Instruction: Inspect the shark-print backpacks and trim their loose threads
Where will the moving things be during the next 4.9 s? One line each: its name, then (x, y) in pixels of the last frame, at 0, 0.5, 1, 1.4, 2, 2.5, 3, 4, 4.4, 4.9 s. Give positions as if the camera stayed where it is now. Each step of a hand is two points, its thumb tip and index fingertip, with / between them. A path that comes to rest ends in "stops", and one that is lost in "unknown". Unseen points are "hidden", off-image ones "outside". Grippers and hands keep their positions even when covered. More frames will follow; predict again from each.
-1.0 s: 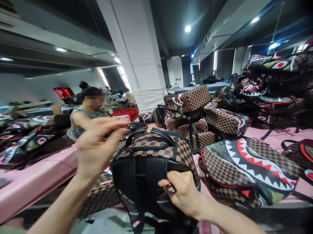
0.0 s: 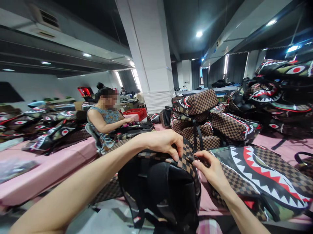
small black thread snips: (201, 160) (193, 155) (192, 158) (187, 156) (189, 159) (190, 159) (189, 159) (188, 161) (189, 159) (194, 155)
left hand: (180, 161)/(183, 160) (183, 150)/(184, 152) (180, 149)/(179, 152) (181, 138)/(179, 143) (181, 139)/(179, 144) (181, 140)/(180, 144) (181, 141)/(180, 145) (181, 160)/(176, 161) (181, 154)/(177, 157) (174, 129)/(171, 144)
right hand: (194, 161)/(193, 158) (194, 158)/(192, 156) (193, 159)/(191, 157) (187, 158)/(186, 154) (189, 161)/(186, 159) (191, 160)/(189, 157) (189, 160)/(187, 158) (190, 163)/(188, 160) (188, 161)/(186, 159) (191, 158)/(190, 156)

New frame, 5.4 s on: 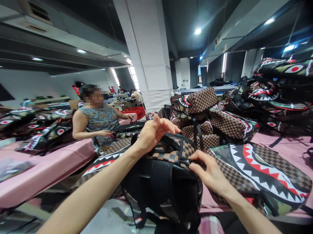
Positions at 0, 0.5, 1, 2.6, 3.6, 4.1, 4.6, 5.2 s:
checkered shark-print backpack: (162, 182) (164, 177) (165, 179) (169, 166) (177, 168) (179, 188) (173, 189) (177, 185)
small black thread snips: (192, 162) (199, 139) (180, 149) hidden (191, 148) hidden hidden hidden
left hand: (157, 114)/(172, 133) (141, 147)/(146, 141) (151, 157)/(153, 147) (189, 157)/(179, 148) (183, 152)/(178, 150) (188, 183)/(180, 174) (178, 202)/(178, 186) (190, 176)/(191, 165)
right hand: (192, 167)/(191, 164) (195, 142)/(195, 138) (177, 147)/(178, 147) unknown

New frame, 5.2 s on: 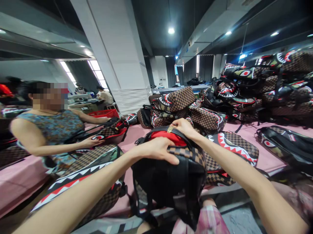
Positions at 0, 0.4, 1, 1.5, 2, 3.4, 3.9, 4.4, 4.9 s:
checkered shark-print backpack: (169, 174) (161, 163) (163, 164) (163, 164) (172, 207) (176, 206) (176, 204) (176, 207) (177, 206)
small black thread snips: hidden (189, 136) (183, 139) (187, 143) (193, 142) (194, 190) (195, 191) (194, 190) (194, 198)
left hand: (179, 163)/(179, 155) (173, 126)/(165, 135) (136, 154)/(136, 164) (156, 153)/(161, 145) (154, 152)/(165, 150) (177, 204)/(176, 198) (187, 208)/(187, 212) (187, 207)/(188, 206) (186, 215)/(187, 220)
right hand: (171, 127)/(170, 129) (181, 140)/(184, 145) (174, 144)/(173, 144) (178, 144)/(180, 148) (184, 141)/(181, 145) (187, 188)/(189, 195) (188, 188)/(193, 196) (188, 188)/(189, 196) unknown

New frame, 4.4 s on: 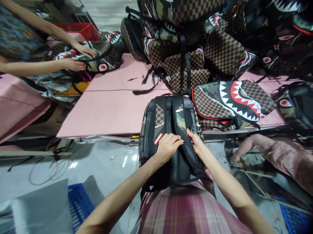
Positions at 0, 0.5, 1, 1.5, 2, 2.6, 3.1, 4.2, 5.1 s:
checkered shark-print backpack: (171, 140) (172, 140) (171, 140) (172, 139) (172, 139) (173, 140) (168, 139) (174, 126) (176, 127)
small black thread snips: (191, 131) (190, 137) (188, 143) (203, 135) (202, 138) (196, 141) (196, 140) (202, 105) hidden
left hand: (182, 143)/(183, 142) (180, 147)/(180, 150) (180, 145)/(179, 148) (185, 157)/(183, 162) (182, 141)/(180, 147) (177, 158)/(180, 156) (159, 159)/(165, 150) (190, 84)/(191, 87) (184, 96)/(182, 88)

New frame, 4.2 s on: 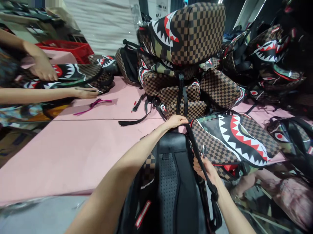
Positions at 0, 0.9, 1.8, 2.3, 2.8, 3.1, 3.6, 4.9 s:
checkered shark-print backpack: (169, 189) (172, 202) (162, 210) (159, 209) (160, 206) (158, 204) (155, 206) (153, 206)
small black thread snips: (203, 152) hidden hidden (223, 174) (154, 165) (139, 143) (136, 141) (135, 141)
left hand: (187, 122)/(188, 124) (182, 143)/(180, 131) (121, 142)/(127, 140) (120, 140)/(128, 143) (134, 146)/(137, 143) (134, 143)/(136, 144) stops
right hand: (196, 156)/(195, 154) (217, 162)/(206, 167) (212, 165)/(205, 169) (215, 173)/(215, 170) (158, 166)/(161, 159) (141, 145)/(144, 144) (140, 145)/(142, 145) (139, 143)/(142, 142)

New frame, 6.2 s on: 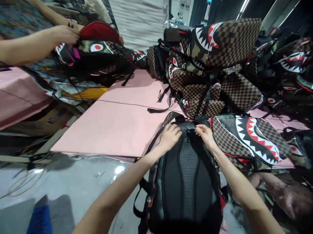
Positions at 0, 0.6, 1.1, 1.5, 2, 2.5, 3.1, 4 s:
small black thread snips: (196, 129) (200, 149) (205, 160) (206, 142) (204, 145) (198, 142) (198, 141) (195, 136)
left hand: (178, 135)/(182, 133) (189, 139)/(186, 142) (187, 149)/(187, 147) (190, 150)/(188, 147) (194, 144)/(192, 143) (189, 144)/(190, 146) (197, 155)/(196, 158) (190, 158)/(194, 156)
right hand: (196, 127)/(195, 126) (199, 149)/(200, 150) (203, 158)/(201, 161) (203, 144)/(202, 139) (202, 147)/(202, 146) (200, 142)/(199, 143) (200, 141)/(198, 140) (196, 138)/(194, 138)

